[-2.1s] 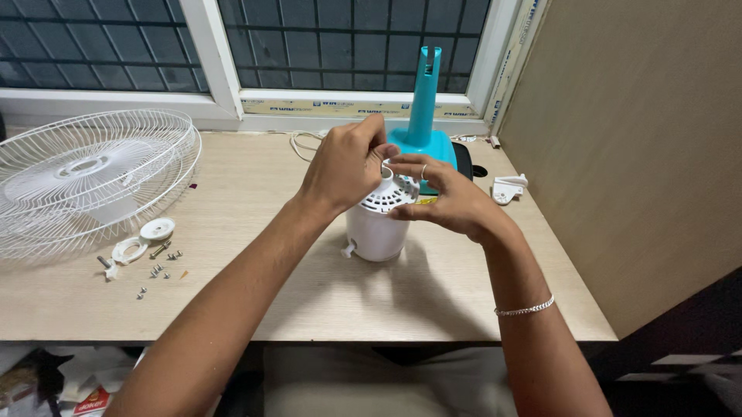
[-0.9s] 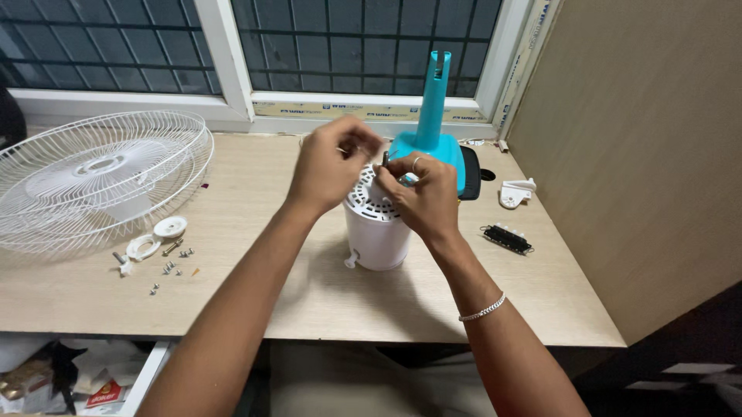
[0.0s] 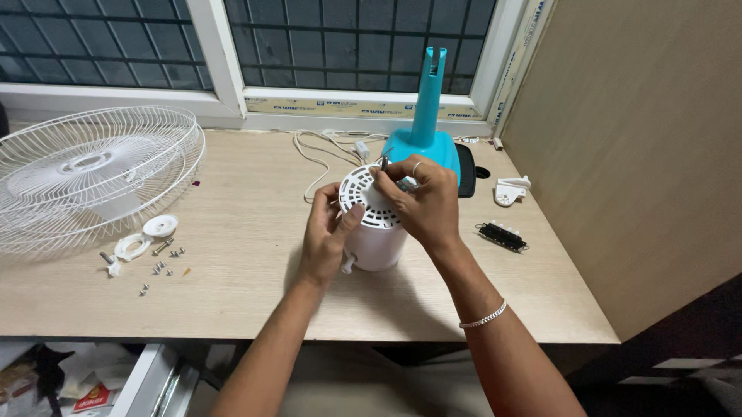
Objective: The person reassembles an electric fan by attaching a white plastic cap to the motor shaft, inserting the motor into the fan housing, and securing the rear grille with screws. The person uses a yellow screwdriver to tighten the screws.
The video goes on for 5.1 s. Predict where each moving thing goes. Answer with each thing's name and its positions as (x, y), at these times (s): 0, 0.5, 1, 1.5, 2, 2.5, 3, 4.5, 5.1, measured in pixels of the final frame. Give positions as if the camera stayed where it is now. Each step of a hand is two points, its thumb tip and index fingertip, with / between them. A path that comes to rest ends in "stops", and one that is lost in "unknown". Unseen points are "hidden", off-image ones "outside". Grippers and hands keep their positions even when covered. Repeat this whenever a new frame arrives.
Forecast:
left hand: (361, 207)/(350, 182) (354, 222)/(354, 190) (397, 262)/(345, 175) (394, 251)/(347, 170) (394, 260)/(344, 168) (381, 260)/(346, 173) (384, 261)/(348, 173) (333, 206)/(352, 176) (395, 261)/(353, 171)
right hand: (374, 171)/(381, 172) (371, 176)/(377, 177) (376, 170)/(385, 177) (379, 170)/(381, 174) (383, 173)/(378, 181) (384, 179)/(378, 190) (386, 176)/(379, 186) (372, 175)/(364, 186) (387, 178)/(374, 184)

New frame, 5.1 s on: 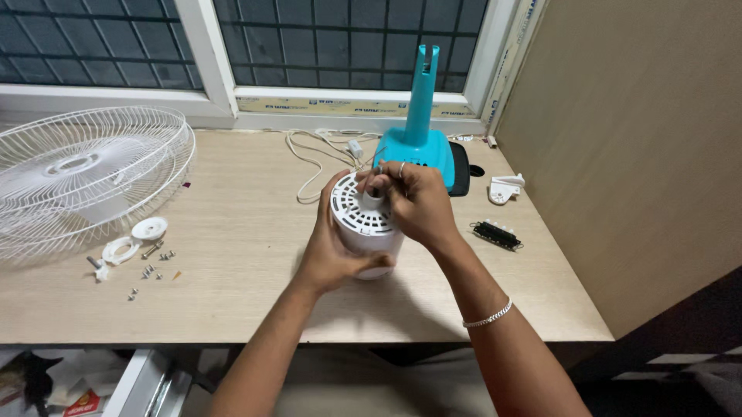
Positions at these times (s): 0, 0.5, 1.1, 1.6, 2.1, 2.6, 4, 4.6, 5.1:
left hand: (391, 263)/(348, 172) (391, 256)/(346, 175) (360, 224)/(364, 192) (364, 221)/(363, 186) (388, 257)/(343, 173) (394, 257)/(353, 166) (400, 253)/(385, 215) (400, 255)/(388, 222) (400, 251)/(383, 221)

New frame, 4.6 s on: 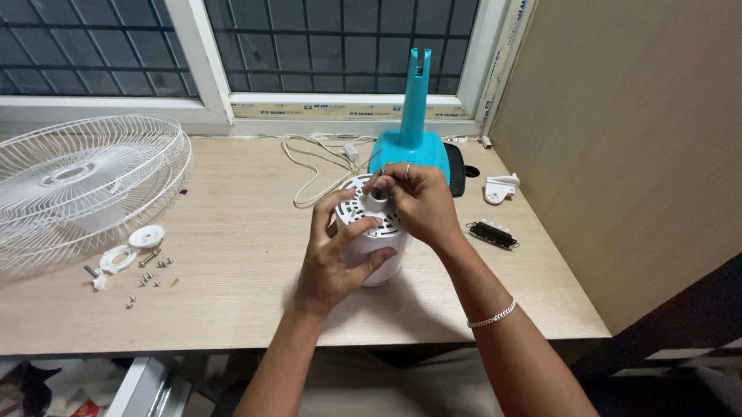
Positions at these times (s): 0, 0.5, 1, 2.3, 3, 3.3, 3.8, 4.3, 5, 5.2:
white fan motor housing with vented cap: (371, 231) (371, 233) (373, 231) (381, 237) (387, 250) (388, 252) (379, 233) (354, 224) (354, 218) (354, 217)
left hand: (395, 258)/(382, 225) (395, 254)/(376, 225) (395, 257)/(354, 198) (405, 252)/(382, 182) (398, 200)/(401, 191) (388, 197)/(398, 193) (365, 180)/(383, 171) (355, 154)/(363, 168) (347, 150)/(357, 164) (345, 152)/(355, 165)
right hand: (381, 181)/(370, 189) (380, 180)/(370, 188) (382, 182)/(371, 188) (376, 187)/(374, 182) (373, 189)/(381, 178) (375, 188)/(380, 179) (397, 212)/(399, 141) (368, 238)/(371, 203) (369, 227)/(377, 211) (370, 227)/(385, 206)

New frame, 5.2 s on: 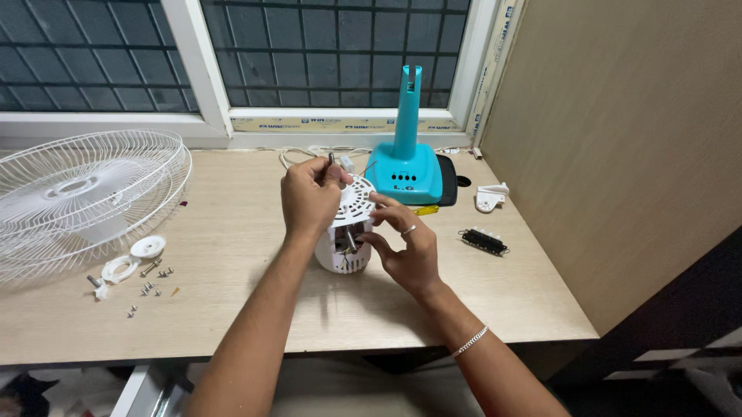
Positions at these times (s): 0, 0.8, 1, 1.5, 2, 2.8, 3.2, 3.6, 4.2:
left hand: (337, 165)/(346, 177) (340, 166)/(347, 178) (341, 167)/(349, 177) (342, 169)/(349, 176) (342, 167)/(349, 175) (341, 177)/(337, 185) (337, 178)/(338, 188) (340, 177)/(338, 186) (329, 180)/(333, 191)
right hand: (362, 235)/(375, 215) (361, 234)/(373, 211) (361, 234)/(372, 214) (366, 224)/(373, 218) (369, 223)/(372, 222) (391, 207)/(383, 197) (359, 246)/(369, 218) (355, 242)/(373, 221) (361, 257)/(383, 184)

